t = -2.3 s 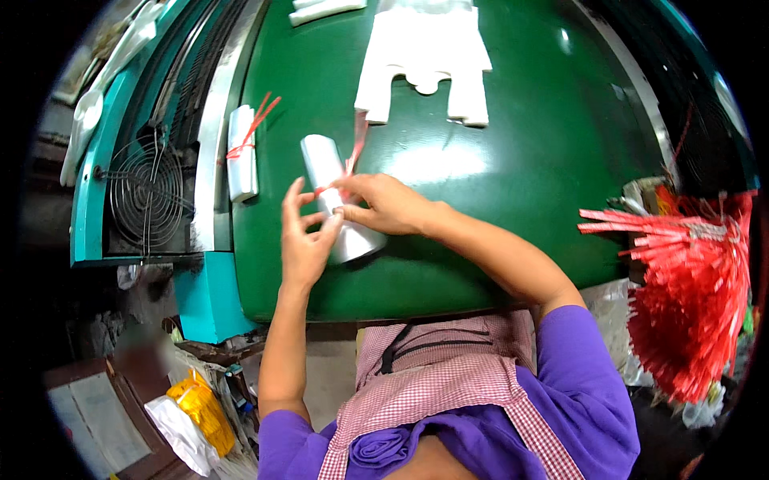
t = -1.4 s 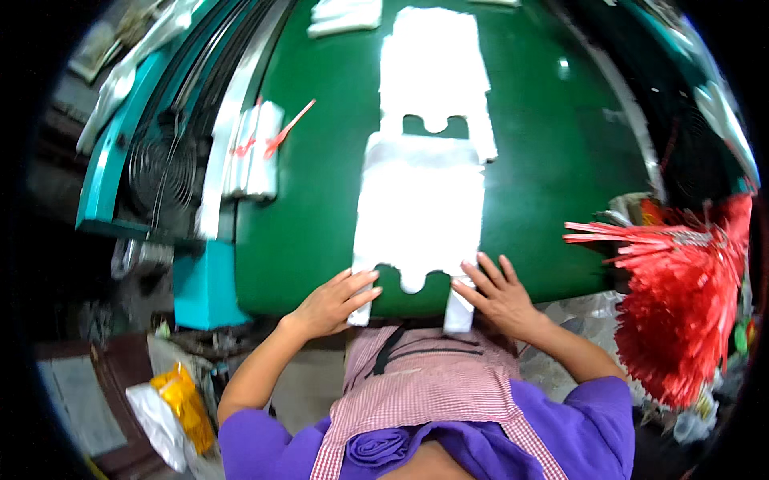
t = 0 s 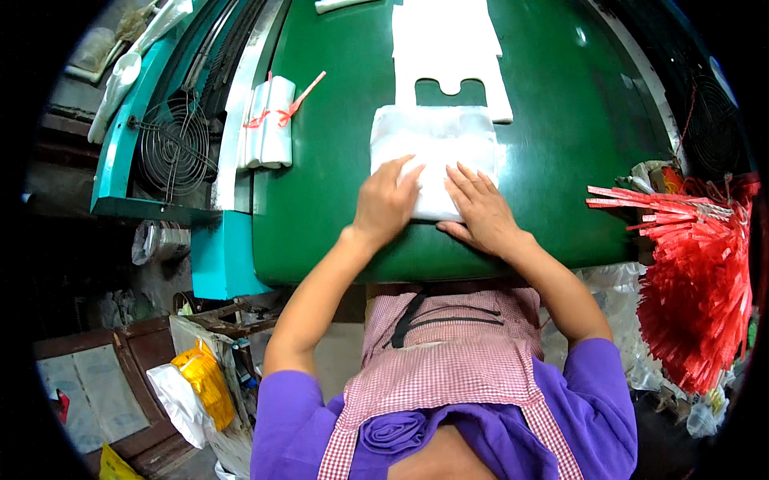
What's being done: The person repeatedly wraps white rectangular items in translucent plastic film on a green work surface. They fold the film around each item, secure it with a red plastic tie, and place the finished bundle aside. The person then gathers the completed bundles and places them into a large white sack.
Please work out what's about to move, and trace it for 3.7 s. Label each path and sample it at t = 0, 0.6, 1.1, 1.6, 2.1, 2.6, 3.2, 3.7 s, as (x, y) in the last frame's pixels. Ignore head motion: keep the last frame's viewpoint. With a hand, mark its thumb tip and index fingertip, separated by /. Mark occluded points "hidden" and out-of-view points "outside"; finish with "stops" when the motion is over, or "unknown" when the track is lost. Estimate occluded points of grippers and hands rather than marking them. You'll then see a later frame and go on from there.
stack of white plastic bags: (434, 162) (440, 218) (435, 211) (446, 225) (458, 243) (400, 214) (454, 233) (459, 224)
red plastic tie: hidden hidden hidden hidden hidden (435, 217) (422, 194) (412, 227)
left hand: (427, 198)/(427, 175) (416, 253)/(425, 242) (419, 224)/(428, 212) (404, 220)/(401, 211) (433, 252)/(434, 234) (385, 227)/(392, 208) (417, 212)/(419, 213) (422, 237)/(416, 236)
right hand: (444, 223)/(447, 181) (481, 208)/(466, 181) (485, 236)/(464, 221) (463, 217)/(470, 208) (634, 218)/(622, 207) (457, 299)/(455, 290) (430, 260)/(437, 249) (432, 231)/(430, 226)

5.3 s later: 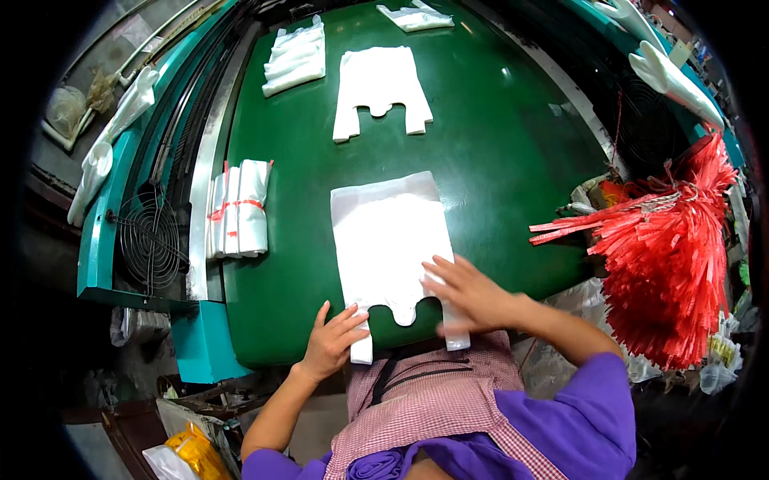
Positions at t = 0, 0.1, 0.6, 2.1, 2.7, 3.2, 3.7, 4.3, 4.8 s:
stack of white plastic bags: (390, 246) (393, 245) (397, 239) (392, 277) (400, 293) (411, 308) (347, 303) (397, 295) (390, 291)
red plastic tie: hidden hidden hidden hidden hidden hidden (378, 318) (366, 282) (381, 308)
left hand: (350, 337)/(366, 327) (360, 322)/(367, 316) (380, 294)/(388, 278) (363, 297)/(377, 285) (367, 296)/(363, 288) (406, 311)/(401, 293) (340, 306)/(349, 292) (374, 286)/(379, 277) (392, 316)/(386, 314)
right hand: (445, 326)/(426, 278) (472, 326)/(449, 305) (407, 297)/(411, 289) (422, 288)/(404, 281) (421, 295)/(429, 282) (549, 230)/(550, 231) (404, 343)/(408, 338) (399, 311)/(394, 300) (383, 290)/(371, 285)

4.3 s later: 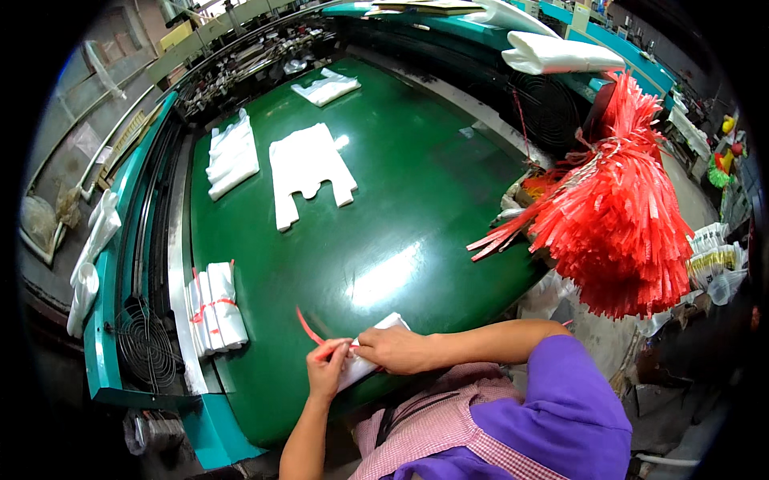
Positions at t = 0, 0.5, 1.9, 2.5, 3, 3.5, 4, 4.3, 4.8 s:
stack of white plastic bags: (367, 350) (359, 349) (235, 293) stops
stack of white plastic bags: (306, 164) (306, 164) (318, 270) (346, 303) (341, 288) (343, 300) (346, 302) (369, 348) (362, 340)
red plastic tie: (336, 347) (356, 365) (239, 289) stops
left hand: (346, 348)/(348, 340) (370, 369)/(363, 369) (306, 342)/(294, 319) (337, 409)/(344, 387) (338, 329)/(338, 322) (339, 331)/(337, 336) (346, 344)/(347, 330) (353, 390)/(362, 376) (351, 363)/(354, 351)
right hand: (374, 363)/(367, 355) (354, 349)/(343, 348) (338, 320)/(332, 301) (439, 371)/(408, 344) (358, 320)/(360, 314) (353, 333)/(343, 313) (381, 378)/(368, 345) (391, 337)/(366, 316) (408, 337)/(390, 339)

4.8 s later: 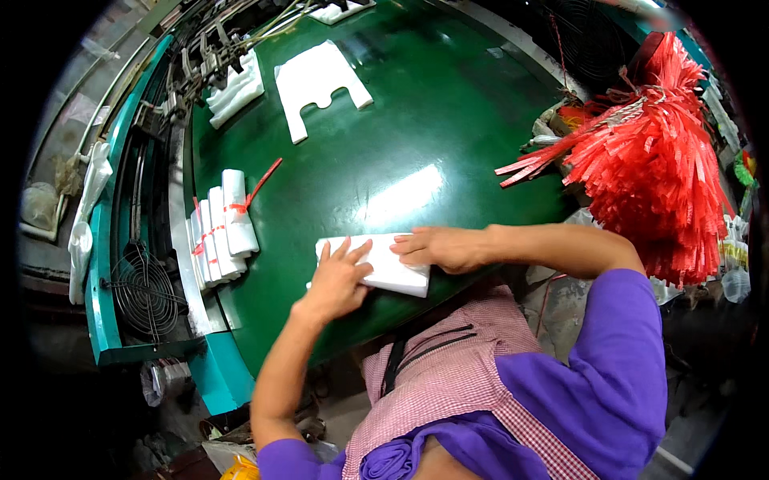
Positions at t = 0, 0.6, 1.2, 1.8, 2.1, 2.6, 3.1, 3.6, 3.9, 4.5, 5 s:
stack of white plastic bags: (375, 263) (396, 262) (346, 310) (371, 281) (383, 273) (385, 269) (303, 207) (258, 213) stops
stack of white plastic bags: (316, 79) (316, 79) (316, 79) (316, 79) (316, 79) (316, 79) (316, 79) (340, 90) (351, 178) (360, 218) (347, 210)
red plastic tie: hidden hidden (383, 210) (345, 254) (324, 269) (358, 300) (299, 200) (263, 205) stops
left hand: (361, 287)/(366, 275) (375, 271)/(367, 254) (334, 307)/(354, 296) (370, 268)/(362, 242) (349, 272)/(350, 272) (351, 296)/(347, 296) (286, 255)/(270, 235) (271, 241)/(271, 223) (317, 262)/(313, 241) (352, 332)/(365, 310) (367, 255)/(364, 244)
right hand: (425, 262)/(405, 263) (416, 235)/(413, 225) (366, 299)/(367, 289) (369, 241)/(358, 259) (372, 307)/(372, 299) (360, 290)/(361, 285) (313, 232)/(300, 203) (337, 127)/(346, 118) (358, 230)/(359, 213) (463, 301)/(427, 270) (384, 240)/(385, 237)

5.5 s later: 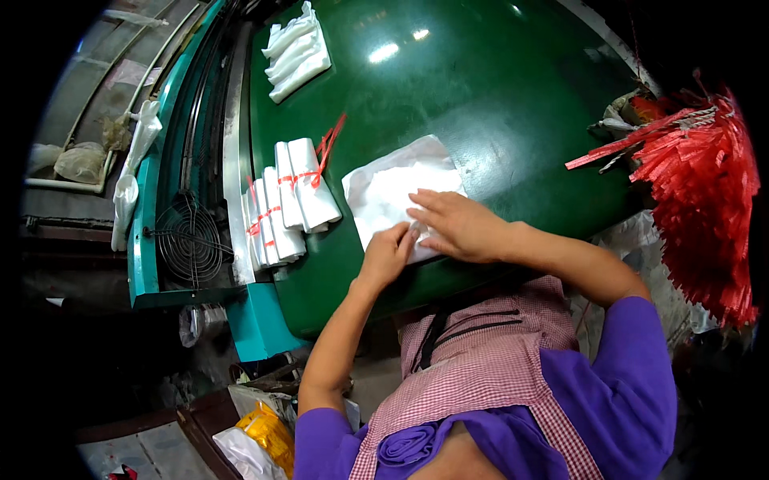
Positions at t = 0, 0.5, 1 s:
stack of white plastic bags: (404, 196) (408, 197) (418, 245)
left hand: (411, 237)/(412, 230) (412, 244)/(415, 224) (402, 269)/(416, 255)
right hand: (427, 245)/(414, 209) (445, 287)/(434, 256) (455, 250)/(429, 245)

